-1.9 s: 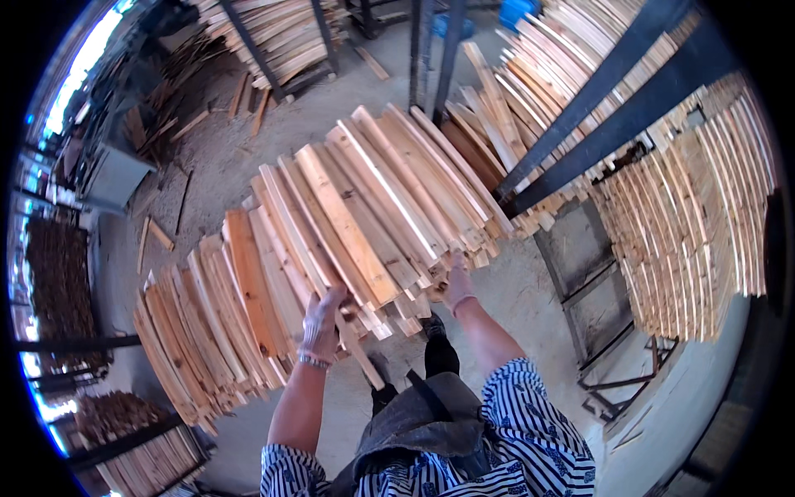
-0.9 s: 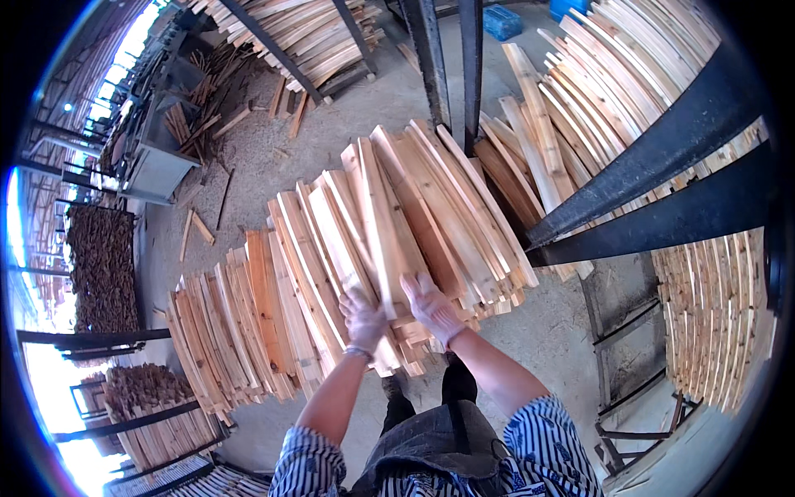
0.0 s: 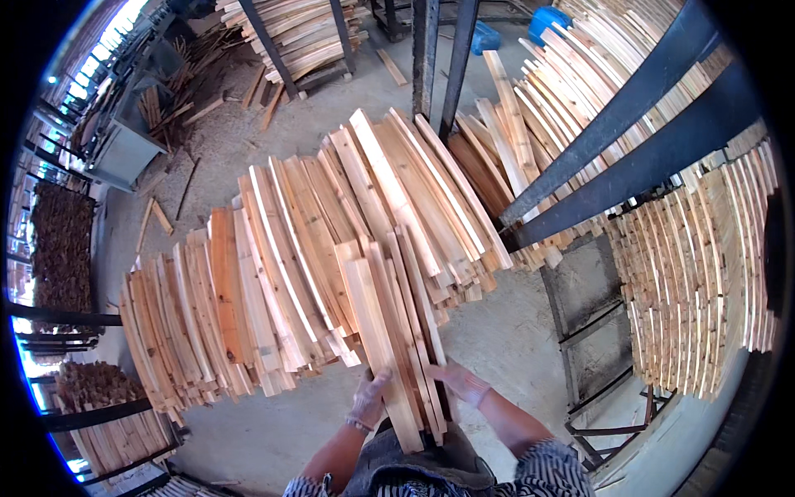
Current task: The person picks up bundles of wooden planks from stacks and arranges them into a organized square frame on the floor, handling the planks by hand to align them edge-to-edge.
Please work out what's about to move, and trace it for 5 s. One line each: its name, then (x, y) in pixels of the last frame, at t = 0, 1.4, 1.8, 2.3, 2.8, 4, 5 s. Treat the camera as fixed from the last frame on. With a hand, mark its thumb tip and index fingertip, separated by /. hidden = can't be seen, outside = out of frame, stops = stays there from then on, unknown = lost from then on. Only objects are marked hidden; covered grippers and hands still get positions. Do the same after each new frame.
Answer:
small bundle of wooden planks: (395, 335) (663, 358) (619, 334) (600, 294) (585, 299) hidden hidden
left hand: (391, 375)/(383, 366) (583, 391)/(589, 362) (579, 341)/(578, 329) (558, 300)/(559, 289) (544, 282)/(533, 277) (591, 276)/(600, 268) (597, 271)/(603, 271)
right hand: (425, 375)/(423, 363) (605, 389)/(608, 357) (566, 346)/(580, 322) (562, 311)/(563, 300) (553, 296)/(554, 299) (569, 350)/(577, 345) (573, 351)/(580, 347)

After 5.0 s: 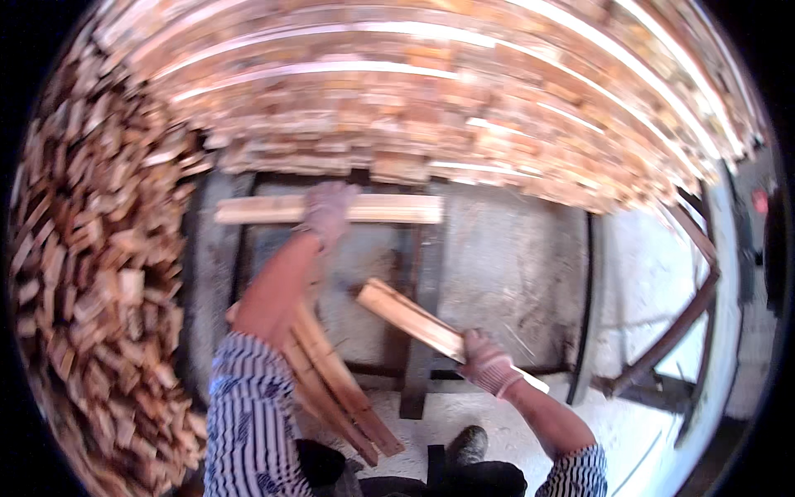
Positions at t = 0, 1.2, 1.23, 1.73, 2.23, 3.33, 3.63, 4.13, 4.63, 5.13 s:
short stack of tan planks: (329, 209) (337, 207) (339, 206) (331, 203) (342, 184) stops
short stack of pale planks: (450, 338) (532, 242) (534, 241) (529, 231) (550, 218) stops
bunch of three reddish planks: (333, 388) (333, 388) (333, 388) (333, 388) (309, 366) (300, 347) (310, 346) (304, 350) (279, 366) (283, 381)
thick golden wooden plank: hidden hidden hidden hidden hidden hidden hidden (41, 352) hidden (123, 442)
left hand: (344, 211)/(356, 190) (341, 222)/(352, 192) (341, 221)/(352, 191) (351, 223)/(352, 180) (310, 390)/(307, 375) (325, 428)/(314, 393) unknown
right hand: (468, 365)/(474, 340) (545, 251)/(544, 236) (546, 248)/(545, 236) (547, 240)/(546, 217) (397, 320)/(395, 281) (327, 389)/(341, 339) (330, 381)/(337, 348) (325, 384)/(326, 349) (311, 393)/(320, 355) (323, 416)/(325, 359)

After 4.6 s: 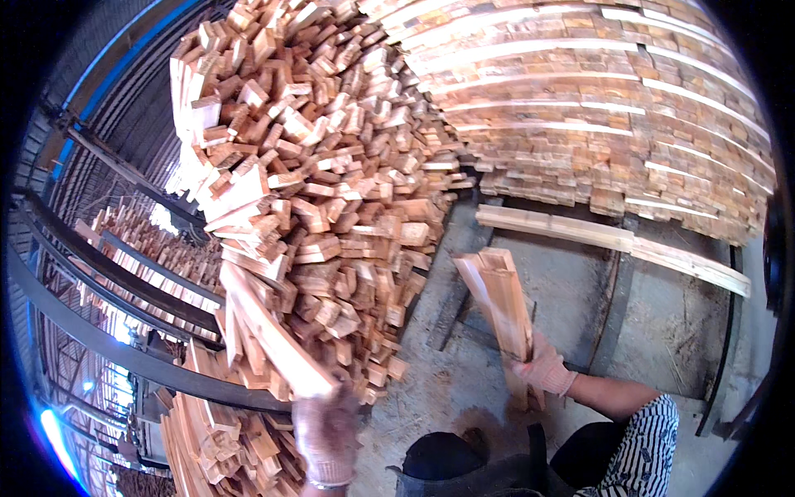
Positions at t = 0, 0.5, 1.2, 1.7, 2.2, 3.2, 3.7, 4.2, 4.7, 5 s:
bunch of three reddish planks: (507, 317) (506, 322) (507, 338) (546, 314) (708, 282) (660, 403) (653, 412) (647, 414) (656, 413) (661, 417)
thick golden wooden plank: (280, 338) (346, 333) (458, 342) (519, 298) (509, 356) (514, 362) (518, 362) (515, 363) (511, 369) (496, 350)
left hand: (299, 396)/(320, 371) (436, 378)/(425, 352) (509, 392)/(497, 355) (537, 386)/(512, 340) (506, 362)/(519, 339) (493, 372)/(510, 347) (493, 370)/(509, 345) (485, 366)/(505, 345) (476, 376)/(498, 351) (486, 366)/(490, 361)
right hand: (509, 359)/(524, 334) (511, 379)/(526, 338) (506, 403)/(515, 337) (520, 388)/(519, 358) (683, 337)/(687, 327) (667, 420)/(676, 387) (661, 414)/(671, 395) (654, 417)/(667, 398) (663, 416)/(668, 396) (668, 422)/(673, 397)

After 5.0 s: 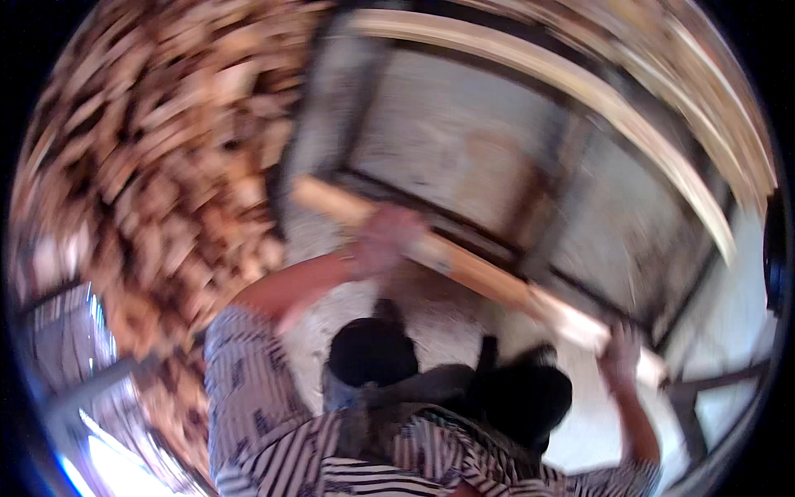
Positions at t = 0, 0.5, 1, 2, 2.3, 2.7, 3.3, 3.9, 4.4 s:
bunch of three reddish planks: (596, 335) (574, 304) (513, 408) stops
large bundle of wooden planks: hidden (154, 357) (154, 357) (153, 356) (148, 360) (162, 362) (173, 382) (184, 379) (208, 424)
left hand: (402, 246)/(407, 239) (491, 319)/(487, 275) (255, 489)/(266, 477) (182, 425)/(191, 405) (174, 427)/(184, 404) (185, 421)/(195, 399) (216, 460)/(239, 443) (203, 438)/(218, 420) (232, 457)/(245, 449)
right hand: (602, 347)/(613, 324) (594, 337)/(617, 294) (342, 403)/(374, 392) (209, 377)/(202, 346) (182, 372)/(179, 350) (185, 369)/(190, 345) (234, 411)/(259, 412) (208, 367)/(238, 359) (262, 413)/(292, 406)

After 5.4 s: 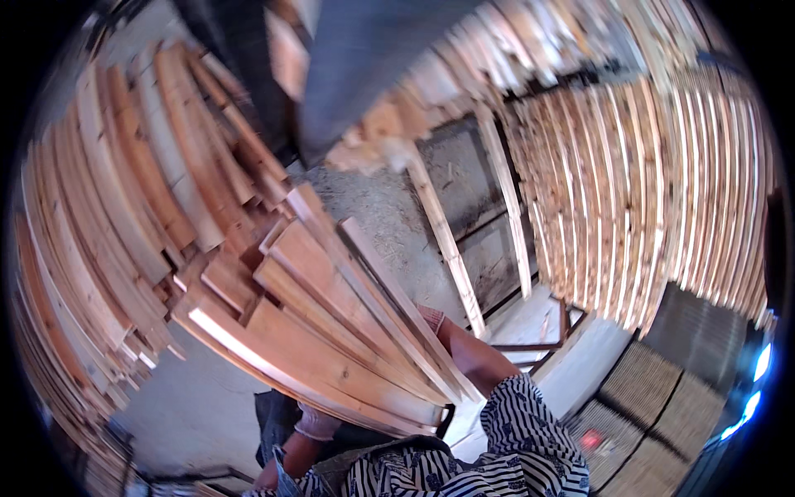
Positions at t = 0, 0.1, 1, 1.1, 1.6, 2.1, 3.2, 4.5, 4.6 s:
large bundle of wooden planks: (329, 323) (338, 331) (482, 291) (481, 279) (469, 262) (493, 272) (496, 283) stops
pair of flat wooden planks: hidden hidden hidden hidden (512, 250) (526, 238) (496, 189) stops
wide flat wooden plank: hidden hidden hidden hidden (497, 266) (517, 268) (499, 223) (514, 256) (514, 256)
left hand: (297, 378)/(327, 358) (317, 380)/(350, 366) (515, 271)/(511, 281) (509, 257)/(503, 267) (500, 247)/(488, 248) (501, 220)/(492, 222) (485, 175)/(485, 156) (479, 168)/(475, 161) (477, 167)/(473, 158)
right hand: (412, 280)/(396, 280) (429, 290)/(411, 287) (516, 316)/(505, 311) (519, 302)/(509, 298) (500, 287)/(498, 283) (515, 278)/(531, 280) (500, 213)/(511, 217) (493, 256)/(512, 250) (493, 263)/(509, 257)

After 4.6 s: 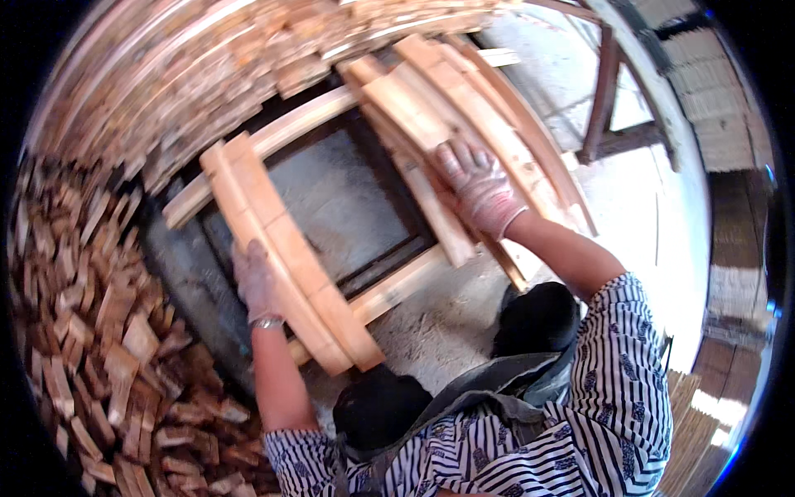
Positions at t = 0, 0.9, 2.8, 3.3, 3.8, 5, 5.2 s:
pair of flat wooden planks: (283, 255) (277, 266) (222, 286) stops
wide flat wooden plank: (441, 149) (415, 173) (248, 260) stops
pale grained wooden plank: hidden hidden (402, 159) (360, 243) (330, 240) (350, 205) (337, 218)
knotty tan wooden plank: hidden hidden (431, 150) (394, 227) (384, 222) (433, 186) (437, 183)
left hand: (250, 242)/(241, 238) (246, 245)/(231, 245) (431, 157)/(403, 175) (359, 222)/(348, 221) (305, 190)/(307, 187) (365, 187)/(311, 157) (344, 196)/(282, 169)
right hand: (450, 187)/(439, 150) (405, 193)/(418, 149) (440, 195)/(450, 156) (378, 242)/(394, 184) (359, 210)/(374, 149) (423, 200)/(432, 144) (422, 194)/(436, 138)

